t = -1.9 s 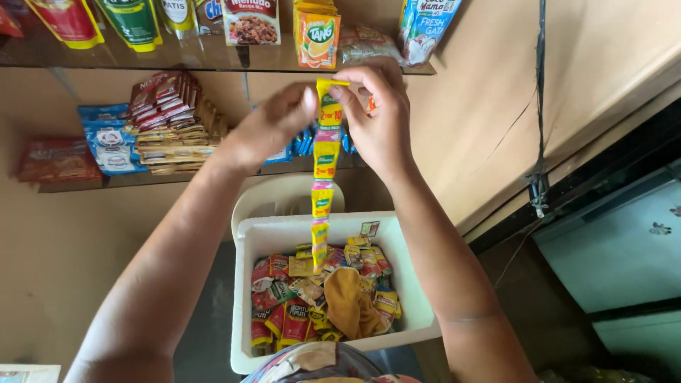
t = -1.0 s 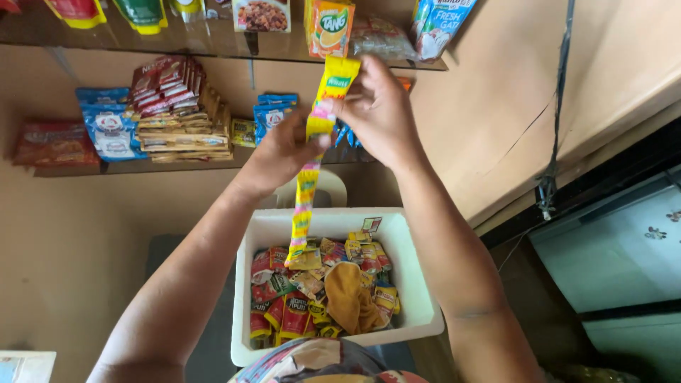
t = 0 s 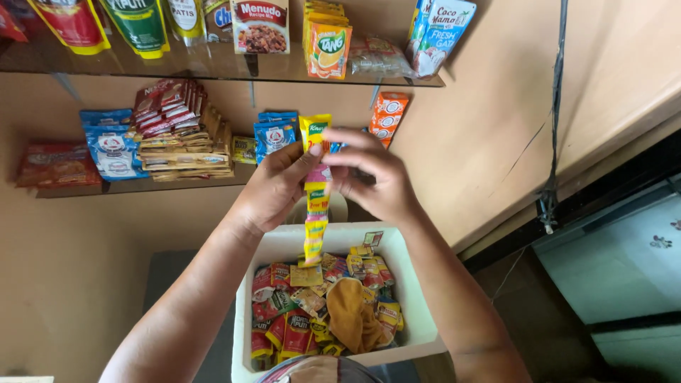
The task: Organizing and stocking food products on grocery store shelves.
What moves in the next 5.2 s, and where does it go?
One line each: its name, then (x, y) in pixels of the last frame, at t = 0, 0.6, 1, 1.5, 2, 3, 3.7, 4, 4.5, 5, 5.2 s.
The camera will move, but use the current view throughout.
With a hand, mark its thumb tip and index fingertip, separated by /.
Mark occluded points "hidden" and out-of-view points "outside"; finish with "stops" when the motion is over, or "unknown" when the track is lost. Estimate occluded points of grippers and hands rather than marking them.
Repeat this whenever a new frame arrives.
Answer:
yellow Knorr sachet strip: (316, 181) (323, 167) (333, 162) (326, 176) (324, 174) (313, 181) (306, 200) (310, 197) (292, 221) (288, 236) (284, 238)
left hand: (310, 146)/(330, 146) (308, 184)/(295, 127) (317, 194)/(321, 186) (306, 152)/(311, 144) (302, 160)/(311, 146) (295, 177)/(307, 175) (306, 193)/(302, 176) (302, 207)/(277, 193) (256, 212)/(283, 217) (265, 211)/(289, 211) (264, 214)/(291, 215)
right hand: (325, 195)/(323, 165) (332, 131)/(322, 136) (340, 137)/(330, 141) (340, 169)/(328, 172) (341, 160)/(328, 163) (323, 170)/(316, 170) (314, 188)/(306, 183) (312, 188)/(305, 184) (297, 207)/(287, 207) (288, 223)/(280, 218) (286, 227)/(281, 223)

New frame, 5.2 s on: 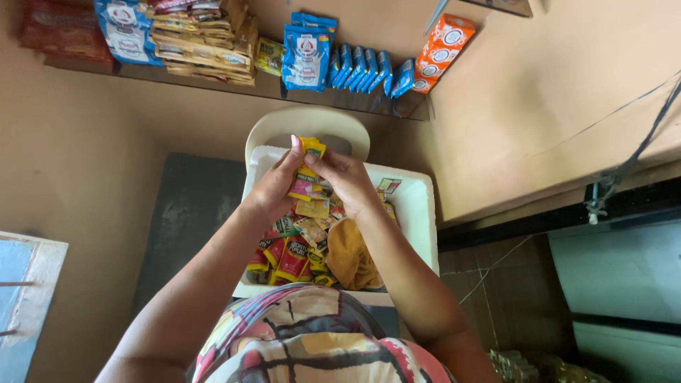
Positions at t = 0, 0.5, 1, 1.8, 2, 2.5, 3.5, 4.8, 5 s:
yellow Knorr sachet strip: (306, 169) (299, 171) (308, 170) (272, 93) (270, 79) (269, 73) (270, 75) (268, 67) (266, 64)
left hand: (291, 138)/(318, 146) (291, 148)/(316, 155) (285, 149)/(308, 155) (264, 97)/(263, 108) (270, 88)/(275, 96) (266, 84)/(270, 90) (266, 87)/(269, 93) (263, 91)/(269, 94) (263, 85)/(267, 91)
right hand: (312, 158)/(306, 152) (315, 169)/(323, 147) (305, 199)/(306, 163) (281, 130)/(298, 102) (283, 113)/(298, 92) (281, 105)/(295, 83) (285, 107)/(287, 92) (280, 98)/(285, 82) (279, 99)/(284, 77)

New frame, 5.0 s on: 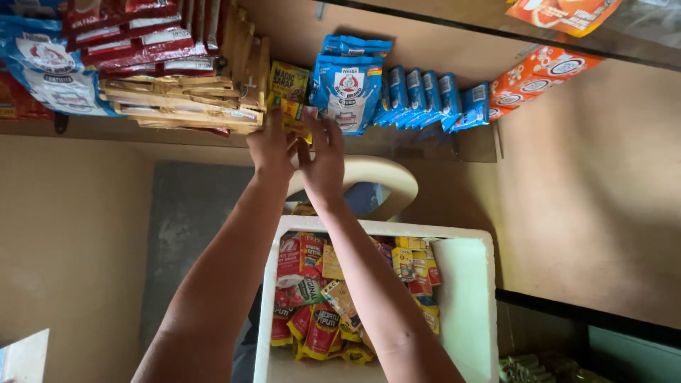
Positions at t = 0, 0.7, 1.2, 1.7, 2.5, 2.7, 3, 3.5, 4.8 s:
orange cloth: (376, 323) (376, 323) (376, 323) (381, 287) (383, 332) (391, 361) (373, 373) outside outside
brown twin-pack coffee sachets: (339, 299) (339, 299) (339, 299) (327, 258) (359, 357) (346, 342) outside outside outside
left hand: (276, 109)/(281, 114) (275, 122)/(279, 129) (341, 204)/(341, 203) (337, 268)/(331, 261) (371, 350)/(376, 306) (353, 343)/(347, 300) outside/(348, 329) outside/(301, 318) outside/(359, 366)
right hand: (304, 141)/(312, 112) (313, 145)/(323, 113) (364, 224)/(369, 202) (374, 305)/(373, 280) (380, 308)/(380, 278) (381, 340)/(396, 300) (399, 329)/(401, 298) outside/(382, 329) (391, 360)/(386, 302)

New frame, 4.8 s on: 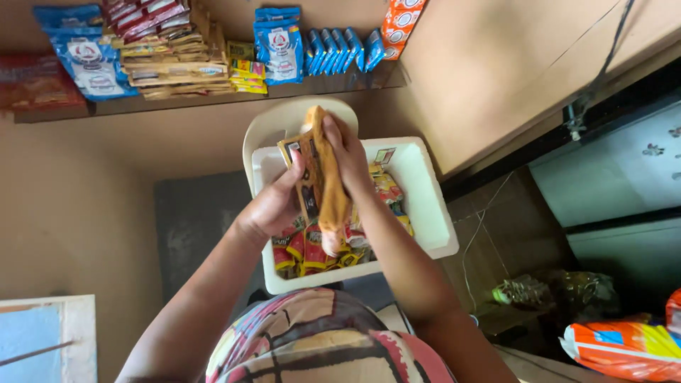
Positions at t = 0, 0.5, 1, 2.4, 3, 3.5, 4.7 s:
orange cloth: (329, 179) (340, 201) (331, 159) (380, 222) (377, 210) stops
brown twin-pack coffee sachets: (302, 176) (320, 156) (337, 163) (382, 168) (341, 176) (324, 176) (393, 81)
left hand: (291, 155)/(319, 152) (289, 151)/(308, 138) (298, 142)/(328, 122) (314, 143)/(362, 131) (290, 162)/(320, 167) (298, 162)/(316, 161) (368, 83)/(364, 65)
right hand: (326, 125)/(323, 115) (367, 140)/(355, 137) (369, 131)/(351, 130) (391, 146)/(383, 146) (357, 178)/(354, 179) (349, 190)/(344, 183) (388, 96)/(390, 95)

